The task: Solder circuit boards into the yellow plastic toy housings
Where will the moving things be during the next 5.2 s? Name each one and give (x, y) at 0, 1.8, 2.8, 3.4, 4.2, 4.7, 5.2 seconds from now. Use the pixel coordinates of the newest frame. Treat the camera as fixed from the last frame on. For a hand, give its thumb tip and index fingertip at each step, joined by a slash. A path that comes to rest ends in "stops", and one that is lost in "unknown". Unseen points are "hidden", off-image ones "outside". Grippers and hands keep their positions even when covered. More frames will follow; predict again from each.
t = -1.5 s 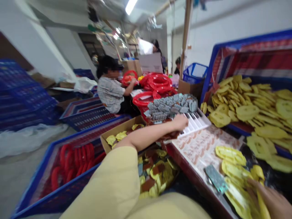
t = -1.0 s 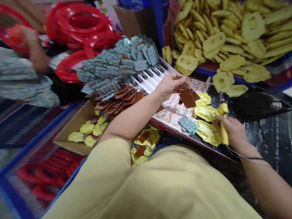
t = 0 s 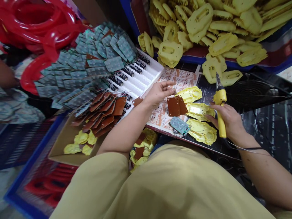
yellow soldering gun: (221, 111) hidden hidden (254, 145) (249, 142) (256, 141) (251, 126)
yellow plastic housing: (200, 111) (211, 117) (211, 117) (212, 116) (213, 117) (213, 117) (208, 118)
brown circuit board: (173, 106) hidden hidden hidden hidden hidden (185, 114)
left hand: (177, 92)/(176, 85) (201, 115)/(200, 117) (201, 114)/(199, 117) (202, 113)/(202, 116) (202, 113)/(201, 116) (202, 113)/(200, 116) (168, 89)/(161, 96)

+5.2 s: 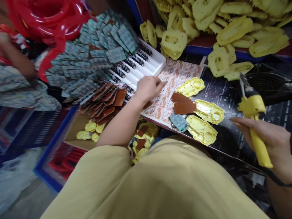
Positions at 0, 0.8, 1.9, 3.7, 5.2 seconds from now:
yellow soldering gun: (255, 125) (218, 88) (259, 130) hidden (244, 121)
yellow plastic housing: (191, 87) (202, 92) (209, 97) stops
left hand: (169, 81)/(162, 89) (173, 82)/(171, 84) (198, 97)/(200, 98) (197, 97)/(199, 98) (200, 93)/(202, 94)
right hand: (232, 121)/(229, 119) (202, 95)/(204, 88) (246, 125)/(262, 113) unknown

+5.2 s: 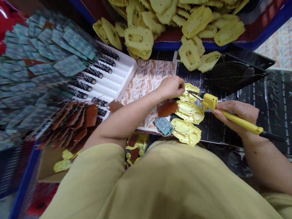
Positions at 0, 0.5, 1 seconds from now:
yellow soldering gun: (223, 111) (227, 113) (248, 119)
yellow plastic housing: (189, 93) (189, 93) (183, 85)
left hand: (180, 90)/(183, 90) (179, 90)/(183, 88) (170, 95)/(183, 72)
right hand: (210, 111)/(215, 112) (216, 112)/(223, 106) (238, 116)/(250, 110)

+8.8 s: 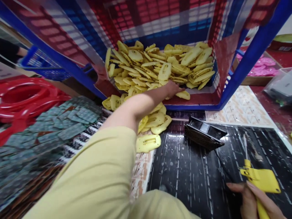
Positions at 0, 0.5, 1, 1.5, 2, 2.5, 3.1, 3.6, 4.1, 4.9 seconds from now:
yellow soldering gun: hidden hidden (263, 198) (205, 185) (207, 199) (206, 194) (210, 199) (196, 198) (193, 204) (178, 186)
yellow plastic housing: hidden hidden hidden (184, 184) (184, 193) (183, 189) (184, 190) (178, 195) (171, 198) (159, 186)
yellow plastic housing: hidden hidden hidden (165, 167) (167, 170) (167, 170) (167, 170) (163, 173) (145, 182) (145, 182)
yellow plastic housing: (148, 144) (148, 144) (148, 144) (148, 144) (153, 144) (147, 141) (153, 153) (149, 152) (143, 154) (143, 154)
brown circuit board: hidden (99, 176) (99, 176) (99, 176) (99, 176) (99, 176) (99, 176) (99, 176) (95, 185) outside
left hand: (171, 95)/(183, 89) (139, 101)/(148, 91) unknown

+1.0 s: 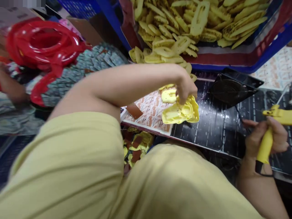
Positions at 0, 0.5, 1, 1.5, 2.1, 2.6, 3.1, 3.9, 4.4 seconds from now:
yellow soldering gun: (269, 131) (219, 125) (220, 131) (219, 130) (222, 132) (210, 131) (211, 130) (195, 126) (241, 153)
yellow plastic housing: hidden (200, 125) (200, 129) (199, 128) (200, 128) (195, 130) (192, 128) (179, 125) (182, 126)
yellow plastic housing: hidden (186, 113) (187, 115) (187, 115) (187, 115) (187, 113) (177, 111) stops
yellow plastic housing: (170, 96) (170, 96) (176, 95) (171, 93) (176, 101) (174, 99) (171, 97) stops
brown circuit board: (134, 111) (134, 111) (134, 111) (134, 111) (134, 111) (134, 111) (132, 116) (144, 129) hidden
right hand: (255, 124)/(262, 119) (205, 131)/(206, 126) (202, 136)/(205, 128) (203, 136)/(206, 128) (204, 136)/(206, 128) (198, 137)/(199, 129) (198, 131)/(198, 121) (182, 131)/(186, 123) (236, 163)/(253, 141)

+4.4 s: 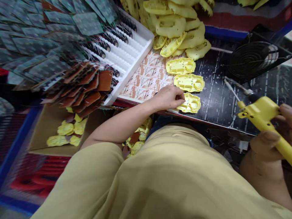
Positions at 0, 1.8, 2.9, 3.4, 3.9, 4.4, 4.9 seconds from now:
yellow soldering gun: (267, 122) hidden (229, 123) (235, 122) (219, 91) (208, 84) (212, 92)
green circuit board: hidden hidden hidden hidden hidden (62, 51) (103, 25)
left hand: (179, 101)/(182, 103) (181, 102)/(182, 104) (181, 103)/(181, 106) (182, 102)/(182, 106) (173, 90)/(172, 87) (42, 0)/(67, 26) outside

